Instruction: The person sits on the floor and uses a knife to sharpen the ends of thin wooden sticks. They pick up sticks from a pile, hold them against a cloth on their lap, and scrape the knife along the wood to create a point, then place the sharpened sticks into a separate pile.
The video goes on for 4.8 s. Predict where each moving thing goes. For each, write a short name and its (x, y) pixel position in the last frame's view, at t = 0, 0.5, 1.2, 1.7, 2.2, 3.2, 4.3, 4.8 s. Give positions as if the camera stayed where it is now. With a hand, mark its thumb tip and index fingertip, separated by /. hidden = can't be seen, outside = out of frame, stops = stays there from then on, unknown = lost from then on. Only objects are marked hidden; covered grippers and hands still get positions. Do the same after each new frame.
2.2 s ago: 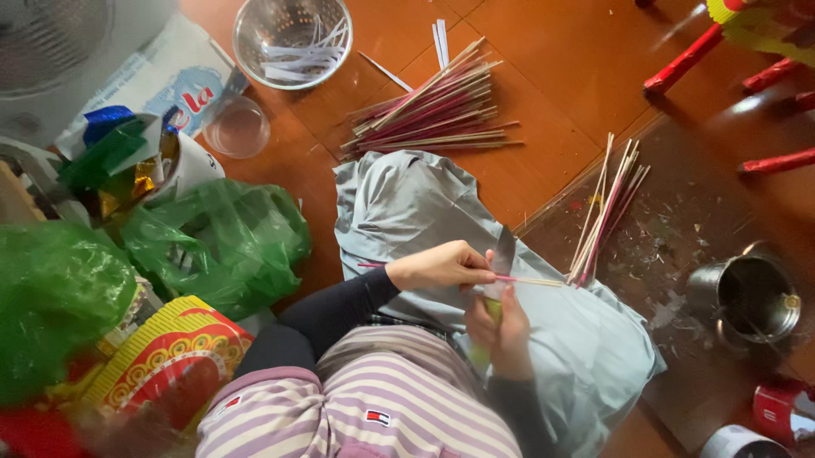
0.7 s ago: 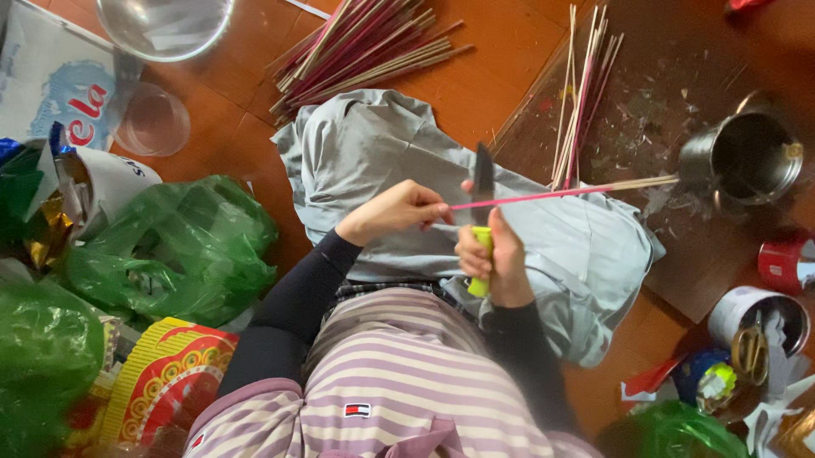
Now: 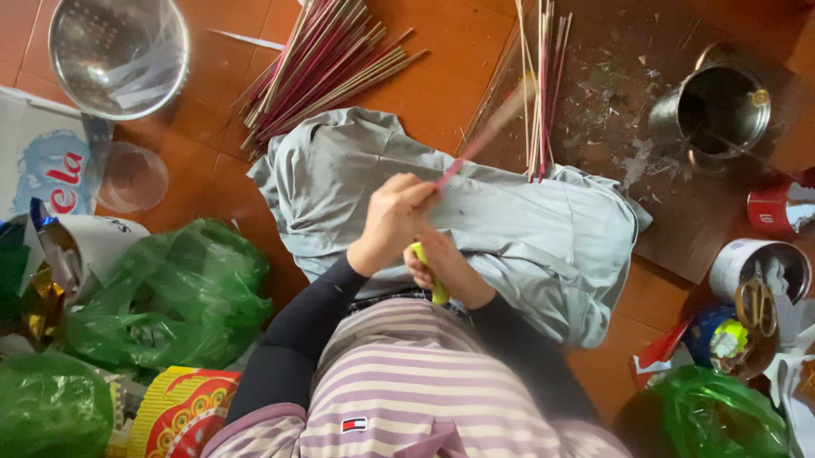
knife with yellow-green handle: (424, 258) (435, 224) (537, 152) (541, 151) (478, 155) (444, 219) (440, 222) (433, 229)
thin pink stick with bare tip: (478, 144) (357, 103) (519, 123) (548, 86) stops
thin plain wooden stick: hidden hidden hidden (370, 107) (406, 102) (352, 205) (346, 208) (328, 212)
left hand: (433, 201)/(435, 190) (366, 123)/(377, 122) (434, 102)/(431, 96) (413, 76)/(414, 66) (425, 102)/(431, 93) (413, 198)/(415, 192) (411, 202)/(408, 204) (411, 211)/(400, 213)
right hand: (412, 231)/(413, 251) (431, 208)/(405, 204) (525, 162)/(533, 159) (530, 159)/(543, 149) (489, 148)/(469, 129) (463, 211)/(420, 193) (458, 219)/(421, 198) (448, 225)/(419, 203)

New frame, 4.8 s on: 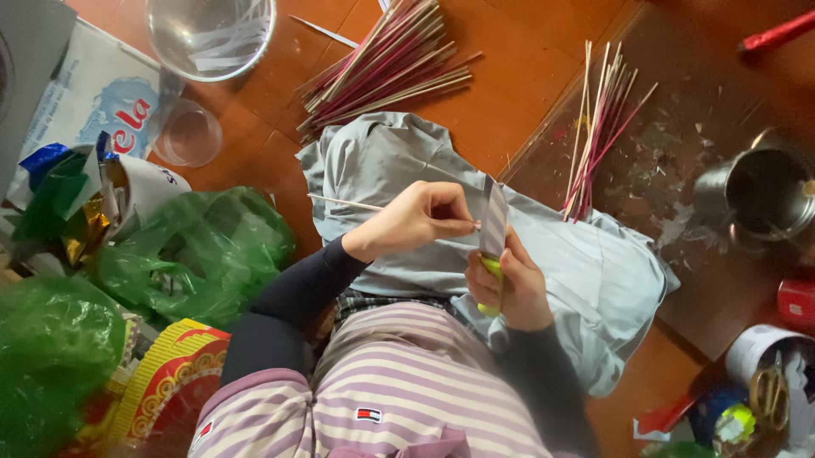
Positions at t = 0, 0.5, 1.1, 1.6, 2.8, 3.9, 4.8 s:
knife with yellow-green handle: (490, 251) (489, 255) (494, 248) (501, 253) (495, 238) (492, 241) (454, 237)
thin plain wooden stick: (395, 211) (385, 221) (412, 231) (441, 231) (516, 212) (623, 213) (443, 95)
left hand: (473, 228)/(461, 229) (469, 240)/(461, 240) (467, 241)/(466, 241) (472, 241)/(473, 246) (472, 224)/(470, 237) (477, 218)/(474, 227) (441, 134)/(452, 130)
right hand: (507, 250)/(481, 223) (507, 252)/(481, 224) (515, 242)/(483, 215) (524, 245)/(493, 214) (515, 218)/(498, 261) (511, 227)/(483, 200) (456, 225)/(432, 222)

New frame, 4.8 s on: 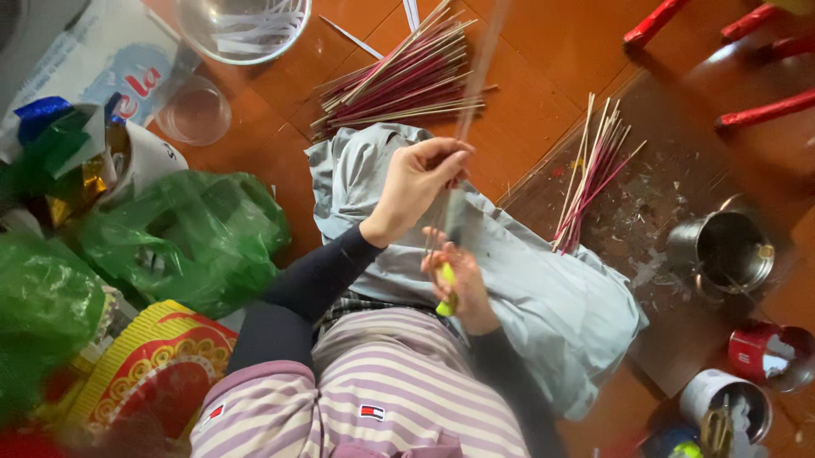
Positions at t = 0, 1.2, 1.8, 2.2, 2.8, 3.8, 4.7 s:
knife with yellow-green handle: (450, 257) (592, 227) (588, 226) (613, 248) (544, 270) (531, 277) (526, 275)
thin plain wooden stick: (467, 121) (588, 197) hidden hidden hidden hidden hidden
thin pink stick with bare tip: hidden (418, 133) (458, 150) (473, 221) (452, 234) (448, 233) (442, 227)
left hand: (460, 157)/(469, 155) (450, 123)/(446, 115) (477, 161)/(487, 148) (491, 232)/(499, 222) (507, 239)/(512, 238) (503, 249)/(506, 245) (499, 248)/(500, 241)
right hand: (453, 245)/(429, 239) (581, 220)/(588, 225) (567, 222)/(564, 222) (582, 238)/(576, 237) (571, 276)/(535, 236) (545, 281)/(510, 260) (548, 277)/(516, 240)

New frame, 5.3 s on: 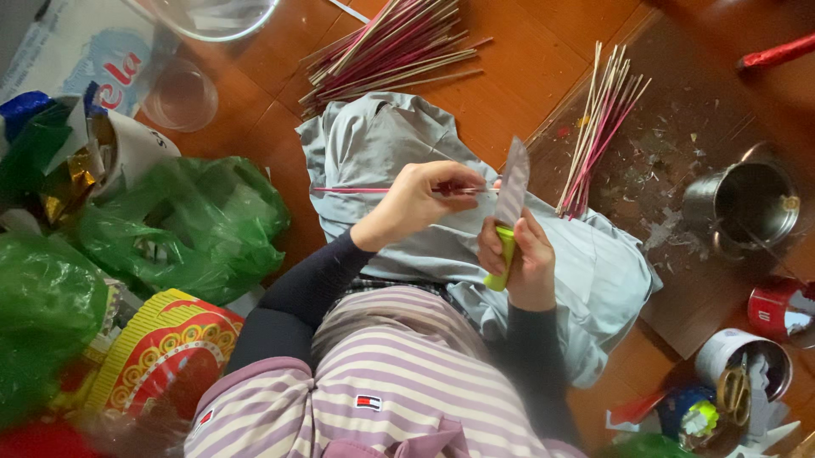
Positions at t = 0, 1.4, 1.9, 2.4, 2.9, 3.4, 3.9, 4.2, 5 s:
knife with yellow-green handle: (506, 219) (492, 242) (488, 241) (488, 247) (487, 247) (490, 243) (493, 242) (498, 247) (520, 240)
thin pink stick with bare tip: (405, 191) (398, 198) (373, 198) (376, 199) (373, 200) (389, 209) (414, 226) (443, 228) (498, 228)
left hand: (474, 201)/(482, 182) (471, 224)/(468, 222) (466, 224)/(463, 221) (468, 234)/(469, 230) (467, 231)/(473, 228) (472, 230)/(474, 229) (485, 234)/(482, 237) (485, 241)/(485, 236) (485, 232)/(487, 234)
right hand: (526, 219)/(495, 190) (508, 244)/(482, 219) (501, 239)/(478, 216) (502, 249)/(479, 225) (498, 245)/(479, 221) (512, 237)/(489, 215) (513, 243)/(483, 216) (530, 242)/(500, 210) (538, 241)/(502, 236)

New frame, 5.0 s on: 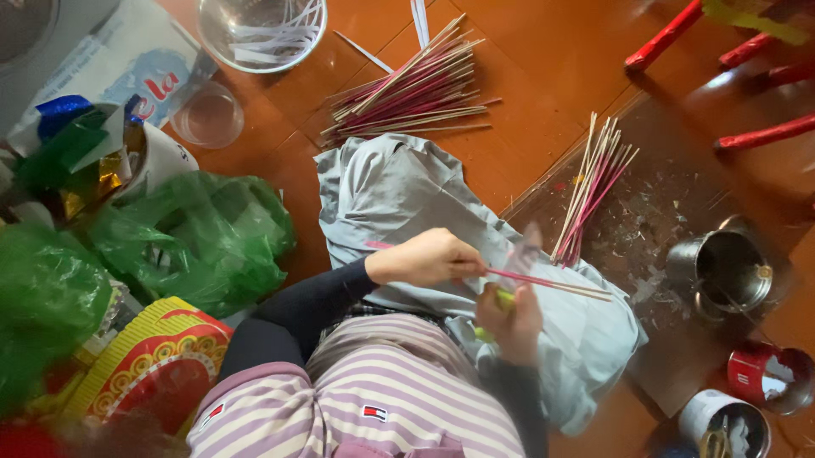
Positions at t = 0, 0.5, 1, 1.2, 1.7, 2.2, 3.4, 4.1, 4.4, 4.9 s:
knife with yellow-green handle: (508, 285) (492, 284) (511, 280) (495, 278) (491, 275) (490, 272) (521, 262) (585, 243) (577, 229) (535, 227)
thin pink stick with bare tip: (489, 270) (499, 269) (549, 275) (560, 270) (591, 272) (609, 263) (539, 178) (599, 196) hidden hidden
thin plain wooden stick: (420, 130) (420, 130) (420, 130) (420, 130) (420, 130) (420, 130) (420, 130) (444, 131) (454, 125) (437, 197)
left hand: (477, 273)/(479, 275) (485, 270)/(481, 272) (479, 266)/(470, 277) (491, 266)/(480, 271) (489, 263)/(481, 268) (482, 255)/(476, 260) (512, 215)/(511, 213) (473, 140)/(475, 135) (482, 136)/(488, 130) (468, 216)/(475, 212)
right hand: (525, 286)/(491, 279) (516, 277)/(493, 246) (532, 280)/(502, 246) (514, 277)/(485, 248) (511, 274)/(485, 245) (507, 268)/(485, 244) (505, 258)/(497, 262) (577, 237)/(580, 246) (566, 225)/(573, 223) (516, 228)/(512, 222)

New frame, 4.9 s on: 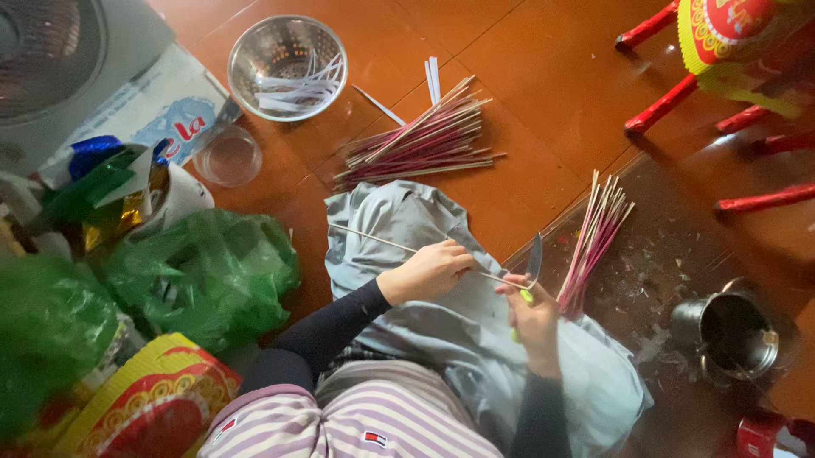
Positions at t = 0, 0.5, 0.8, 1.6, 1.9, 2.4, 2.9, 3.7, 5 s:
knife with yellow-green handle: (527, 288) (507, 290) (511, 293) (504, 293) (503, 295) (501, 293) (497, 291) (496, 290) (483, 294)
thin plain wooden stick: (430, 257) (401, 291) (386, 283) (384, 269) (381, 268) (383, 272) (390, 270) (398, 254) (402, 278)
left hand: (462, 274)/(468, 270) (466, 294)/(472, 284) (473, 290)/(473, 286) (469, 293)/(471, 287) (467, 295)/(468, 288) (469, 297)/(470, 291) (467, 269)/(470, 262) (456, 261)/(461, 257) (454, 272)/(464, 268)
right hand: (509, 288)/(505, 281) (487, 293)/(483, 292) (489, 291)/(485, 292) (485, 292)/(481, 294) (484, 294)/(478, 294) (483, 294)/(481, 295) (482, 293)/(483, 295) (511, 294)/(492, 260) (501, 291)/(472, 273)

